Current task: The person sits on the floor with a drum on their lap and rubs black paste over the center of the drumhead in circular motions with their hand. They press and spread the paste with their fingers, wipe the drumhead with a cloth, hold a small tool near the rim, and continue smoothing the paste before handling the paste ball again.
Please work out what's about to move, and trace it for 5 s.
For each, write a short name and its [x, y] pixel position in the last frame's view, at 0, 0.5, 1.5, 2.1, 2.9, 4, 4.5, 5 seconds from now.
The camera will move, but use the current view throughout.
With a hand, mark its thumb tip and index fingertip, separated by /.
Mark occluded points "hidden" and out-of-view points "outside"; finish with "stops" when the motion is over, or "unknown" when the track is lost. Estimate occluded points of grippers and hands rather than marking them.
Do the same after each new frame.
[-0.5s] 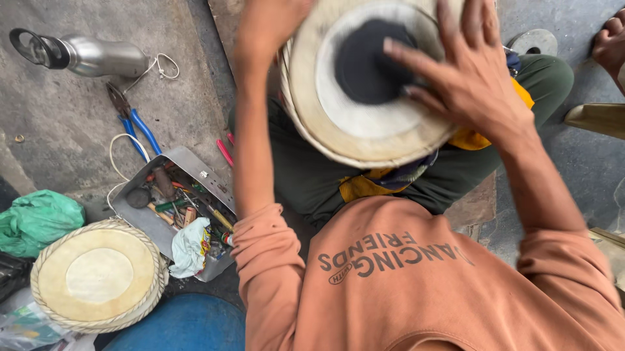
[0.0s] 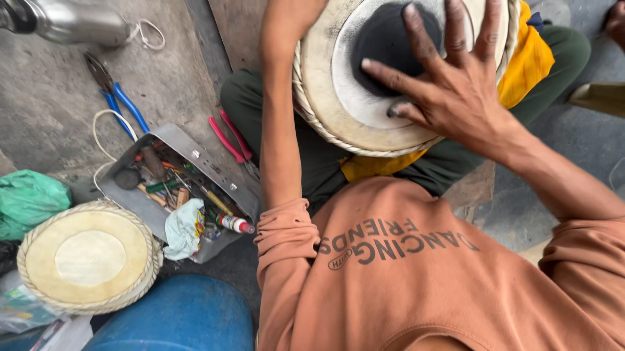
drum with black-centered head: [402, 54] [399, 47] [398, 45] [398, 43] [387, 47] [383, 48] [390, 38] [388, 35]
right hand: [403, 97]/[386, 59] [381, 99]/[372, 59] [383, 84]/[373, 49] [376, 90]/[375, 47] [390, 99]/[387, 59] [407, 97]/[399, 65] [440, 55]/[450, 8] [398, 97]/[382, 60]

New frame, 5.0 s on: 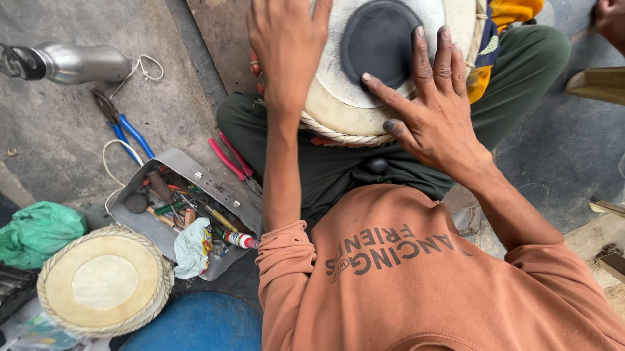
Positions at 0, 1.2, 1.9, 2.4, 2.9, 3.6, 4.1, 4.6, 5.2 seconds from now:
drum with black-centered head: [371, 49] [382, 48] [371, 65] [369, 60] [367, 59] [367, 58] [368, 58] [361, 58] [350, 55]
left hand: outside outside [301, 56]/[269, 45] [326, 21]/outside [325, 18]/outside [320, 15]/outside [318, 16]/outside [311, 17]/outside [300, 11]/outside
right hand: [387, 106]/[368, 73] [387, 87]/[384, 45] [410, 80]/[387, 45] [378, 116]/[352, 83] [373, 93]/[361, 51] [360, 108]/[348, 62] [364, 119]/[349, 77] [354, 117]/[345, 73] [398, 23]/outside

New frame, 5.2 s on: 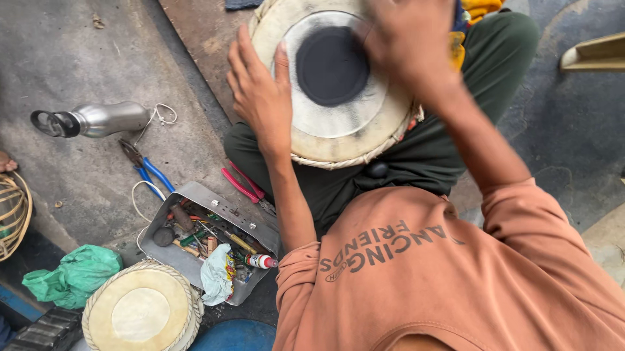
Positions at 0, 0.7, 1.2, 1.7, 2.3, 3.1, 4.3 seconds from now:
drum with black-centered head: [334, 74] [332, 65] [335, 61] [344, 68] [335, 65] [339, 63] [354, 43]
yellow and navy patterned cloth: [471, 18] [477, 70] [481, 101] [399, 175] [400, 169] [395, 183] [395, 183]
left hand: [282, 45]/[241, 24] [279, 37]/[237, 17] [281, 33]/[241, 18] [285, 35]/[257, 27] [315, 39]/[260, 8] unknown

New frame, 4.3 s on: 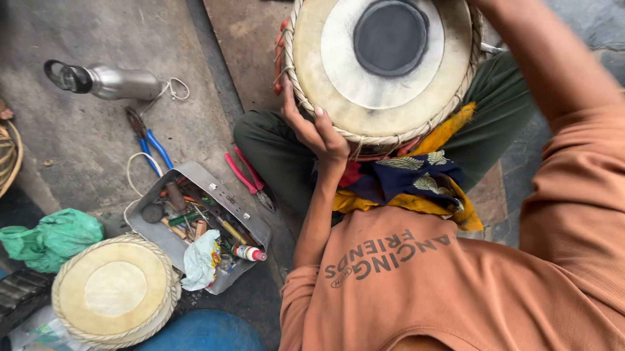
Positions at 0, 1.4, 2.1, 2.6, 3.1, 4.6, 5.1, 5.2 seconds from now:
drum with black-centered head: [381, 51] [391, 35] [381, 34] [372, 79] [377, 95] [364, 81] [379, 72] [385, 74]
left hand: [319, 108]/[287, 81] [326, 97]/[297, 74] [316, 99]/[286, 83] [282, 119]/[265, 91] [287, 117]/[282, 74] unknown
right hand: [347, 71]/[334, 45] [360, 37]/[359, 26] [346, 42]/[335, 12] [402, 36]/outside [443, 171]/[420, 133] [473, 62]/[457, 39] [481, 65]/[472, 45] [478, 71]/[472, 51]

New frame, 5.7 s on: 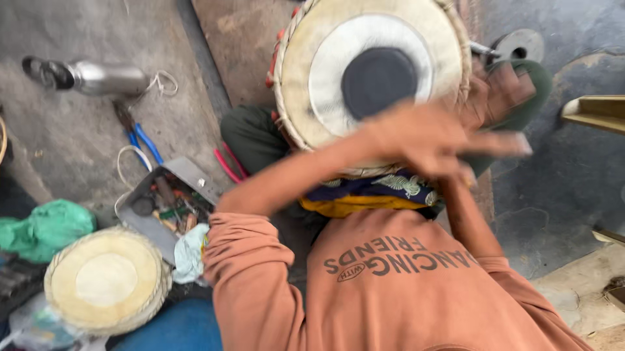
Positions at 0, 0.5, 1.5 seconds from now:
yellow and navy patterned cloth: [371, 193] [374, 196] [357, 204]
left hand: [466, 161]/[508, 123] [370, 199]/[374, 185] [345, 201]/[344, 182]
right hand: [450, 109]/[454, 98] [398, 172]/[407, 163] [387, 195]/[376, 179]

